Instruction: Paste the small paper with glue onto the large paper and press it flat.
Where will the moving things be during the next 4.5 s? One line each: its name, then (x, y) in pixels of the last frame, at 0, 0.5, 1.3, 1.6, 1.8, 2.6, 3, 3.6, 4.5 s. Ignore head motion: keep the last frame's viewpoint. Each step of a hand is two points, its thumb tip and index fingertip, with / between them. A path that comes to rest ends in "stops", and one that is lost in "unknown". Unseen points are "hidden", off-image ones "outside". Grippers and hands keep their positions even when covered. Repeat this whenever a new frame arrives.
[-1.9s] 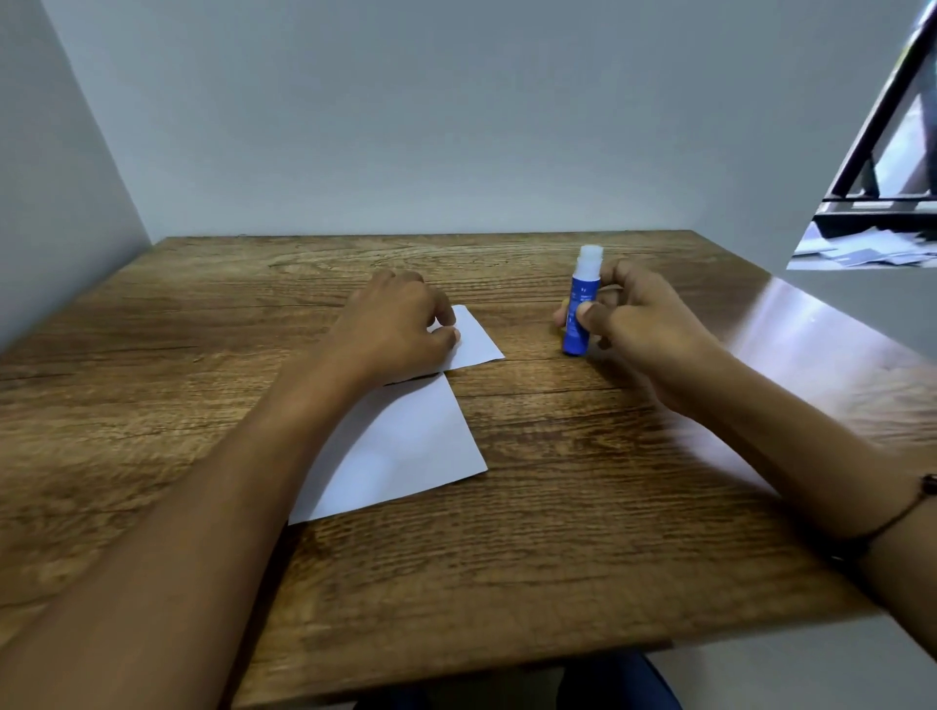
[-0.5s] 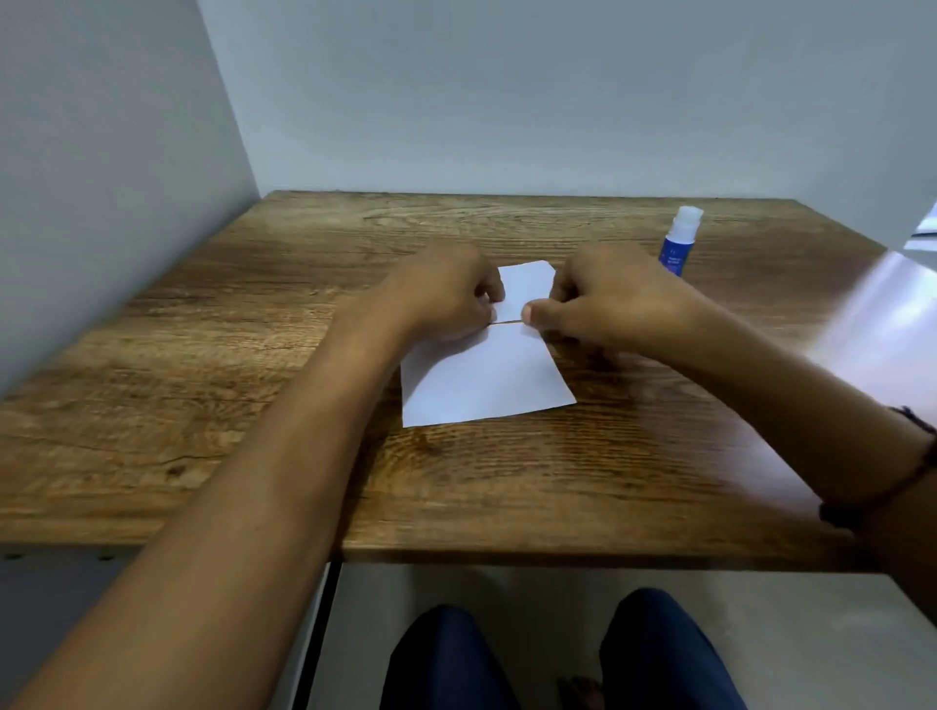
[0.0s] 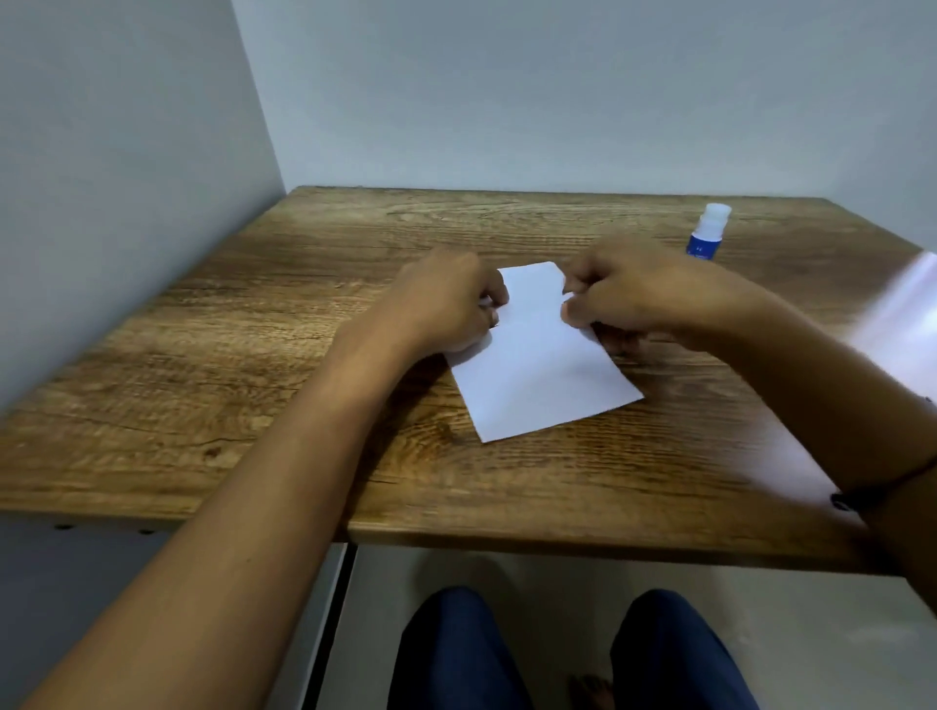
small white paper: (515, 294) (500, 382) (492, 399) (492, 407) (491, 410) (496, 413) stops
large white paper: (542, 369) (558, 307) (514, 338) (518, 328) (512, 331) (509, 343) (507, 345) (501, 340) (503, 348)
left hand: (492, 303)/(509, 293) (469, 393)/(432, 231) (403, 392)/(415, 333) (410, 388)/(422, 340) (408, 390)/(421, 341) (413, 390)/(415, 330) (431, 390)/(424, 325) (433, 414)/(413, 307) (433, 405)/(415, 371)
right hand: (578, 313)/(584, 325) (584, 247)/(593, 263) (531, 293)/(538, 299) (535, 286)/(546, 303) (529, 286)/(537, 300) (524, 298)/(532, 311) (522, 298)/(532, 314) (516, 282)/(522, 296) (513, 296)/(521, 310)

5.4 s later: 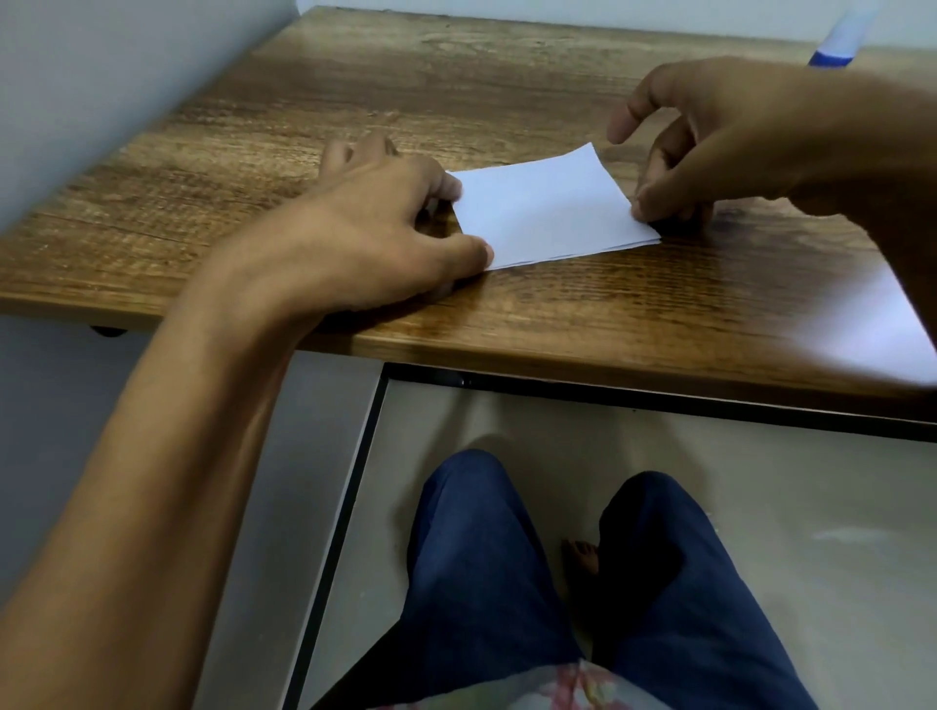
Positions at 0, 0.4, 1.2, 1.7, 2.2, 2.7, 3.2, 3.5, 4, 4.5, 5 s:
large white paper: (548, 209) (563, 196) (532, 219) (536, 212) (540, 181) (562, 142) (561, 167) (549, 115) (544, 132) (547, 139) (551, 156)
left hand: (497, 248)/(475, 180) (490, 249)/(486, 179) (584, 147)/(599, 137) (585, 117)/(591, 125) (584, 42)/(565, 67) outside/(516, 21) (593, 58)/(565, 73) outside/(538, 22) (565, 22)/outside (577, 37)/(586, 45) (612, 46)/(598, 63)
right hand: (630, 216)/(605, 150) (391, 161)/(400, 183) (565, 213)/(601, 111) (578, 153)/(614, 71) (570, 67)/(591, 107) (614, 36)/(625, 93) (589, 30)/(592, 75) (582, 55)/(600, 88) (597, 65)/(605, 99) (596, 46)/(601, 76) (607, 39)/(610, 74)

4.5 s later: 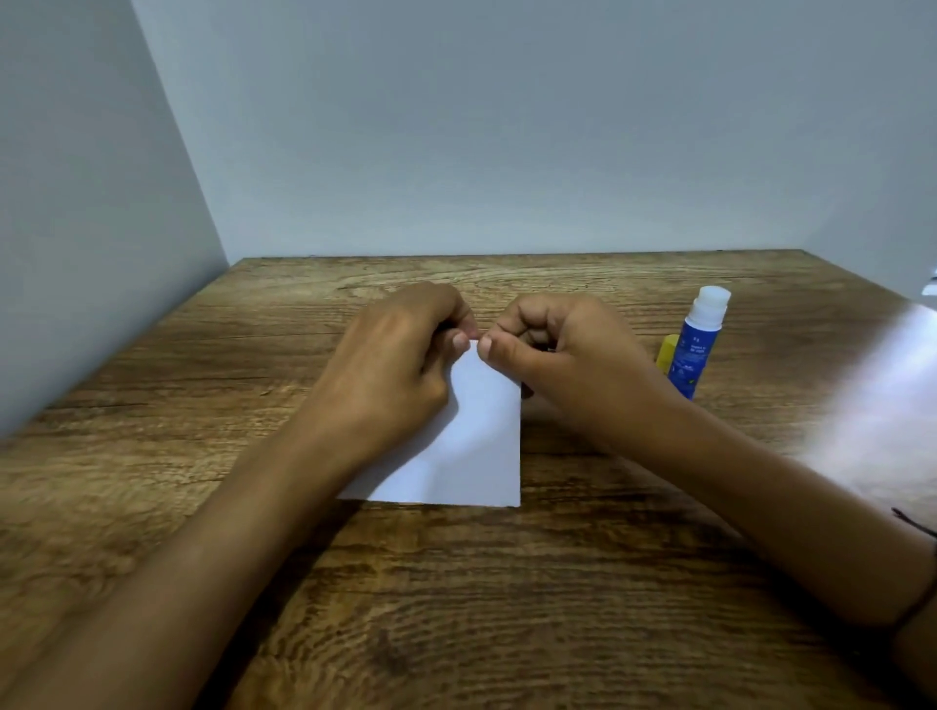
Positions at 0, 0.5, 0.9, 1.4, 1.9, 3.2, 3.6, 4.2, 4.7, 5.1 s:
large white paper: (442, 420) (447, 439) (421, 386) (434, 414) (445, 386) (437, 456) (409, 378) (419, 433) (444, 422) (420, 378)
left hand: (458, 326)/(469, 330) (492, 333)/(483, 344) (408, 268)/(411, 293) (481, 316)/(481, 311) (416, 271)/(415, 295) (488, 342)/(468, 367) (384, 258)/(385, 299) (462, 328)/(446, 342) (461, 304)/(452, 340) (362, 277)/(370, 300)
right hand: (475, 336)/(487, 358) (486, 327)/(495, 357) (479, 339)/(490, 359) (495, 327)/(496, 347) (477, 335)/(489, 355) (468, 346)/(487, 369) (479, 339)/(498, 363) (484, 340)/(490, 363) (476, 337)/(500, 366) (501, 347)/(503, 351)

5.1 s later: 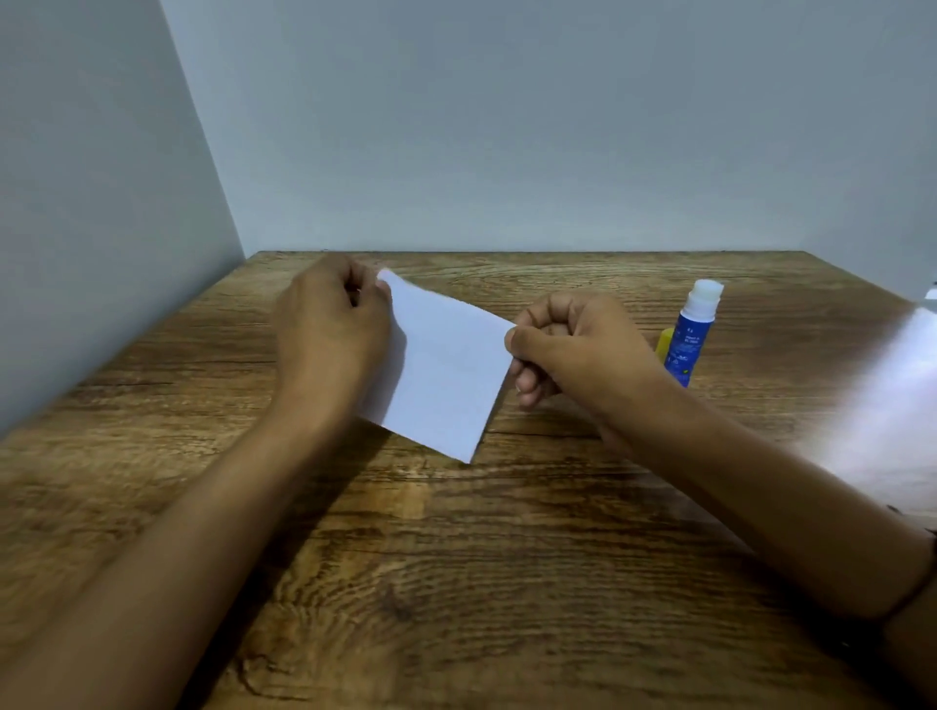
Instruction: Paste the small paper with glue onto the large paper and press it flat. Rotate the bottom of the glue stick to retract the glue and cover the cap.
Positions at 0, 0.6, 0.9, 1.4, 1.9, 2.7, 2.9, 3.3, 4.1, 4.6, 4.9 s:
blue glue stick: (691, 335) (691, 335) (691, 335) (697, 340) (591, 295) (595, 292) (598, 289) (607, 289) (610, 298) stops
large white paper: (429, 365) (472, 424) stops
left hand: (377, 268)/(384, 289) (410, 382)/(420, 363) (413, 373)/(433, 336) (706, 347)/(703, 354) (600, 284)/(595, 290) (597, 276)/(615, 284) (600, 275)/(615, 282) (613, 274)/(619, 289) (610, 281)/(613, 293) (610, 276)/(613, 289) (619, 277)/(618, 287)
right hand: (506, 336)/(508, 339) (510, 367)/(510, 354) (556, 411)/(556, 386) (699, 356)/(692, 336) (599, 312)/(577, 324) (591, 340)/(584, 348) (603, 336)/(581, 340) (609, 340)/(583, 340) (608, 354)/(589, 354) (611, 351)/(585, 350) (609, 356)/(587, 345)

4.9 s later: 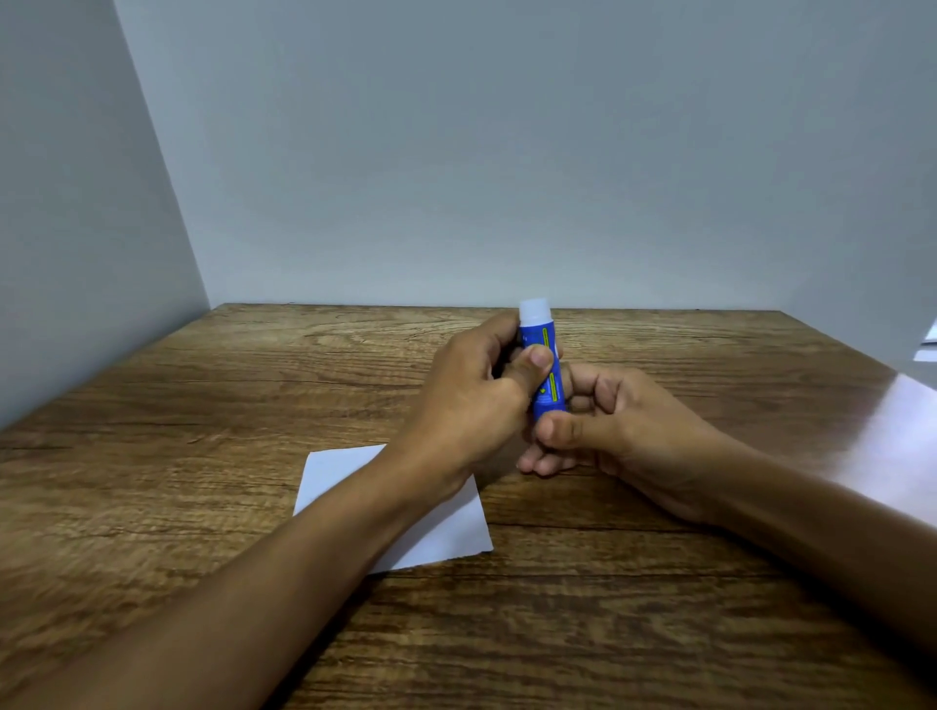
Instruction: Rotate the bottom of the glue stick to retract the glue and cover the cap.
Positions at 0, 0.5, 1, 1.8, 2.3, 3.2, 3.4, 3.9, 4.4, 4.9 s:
right hand: (534, 433)/(521, 416) (537, 423)/(518, 420) (536, 431)/(519, 424) (542, 418)/(520, 421) (537, 428)/(519, 422) (536, 431)/(530, 416) (546, 405)/(515, 420) (545, 410)/(512, 421) (543, 414)/(511, 423) (539, 424)/(517, 424)

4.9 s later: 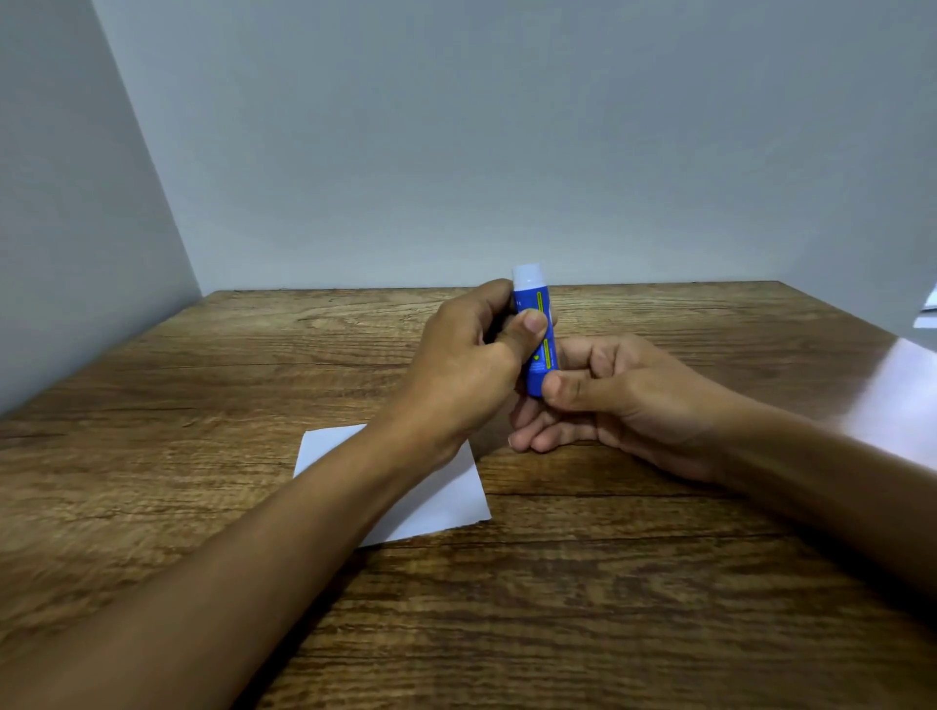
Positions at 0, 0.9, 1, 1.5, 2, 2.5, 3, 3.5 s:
blue glue stick: (536, 331) (536, 328) (537, 330) (509, 303) (497, 316) (531, 350) (538, 354) (572, 388)
yellow glue cap: hidden hidden hidden (619, 394) (619, 376) (580, 334) (585, 343) (585, 322)
left hand: (534, 312)/(537, 326) (537, 308)/(543, 325) (544, 308)/(545, 325) (507, 283)/(533, 288) (502, 304)/(530, 298) (542, 344)/(554, 356) (552, 347)/(562, 352) (584, 373)/(584, 366)
right hand: (535, 391)/(513, 394) (539, 385)/(496, 391) (533, 398)/(503, 392) (572, 311)/(571, 326) (608, 380)/(579, 376) (578, 348)/(561, 320) (576, 322)/(586, 358) (552, 335)/(559, 308)

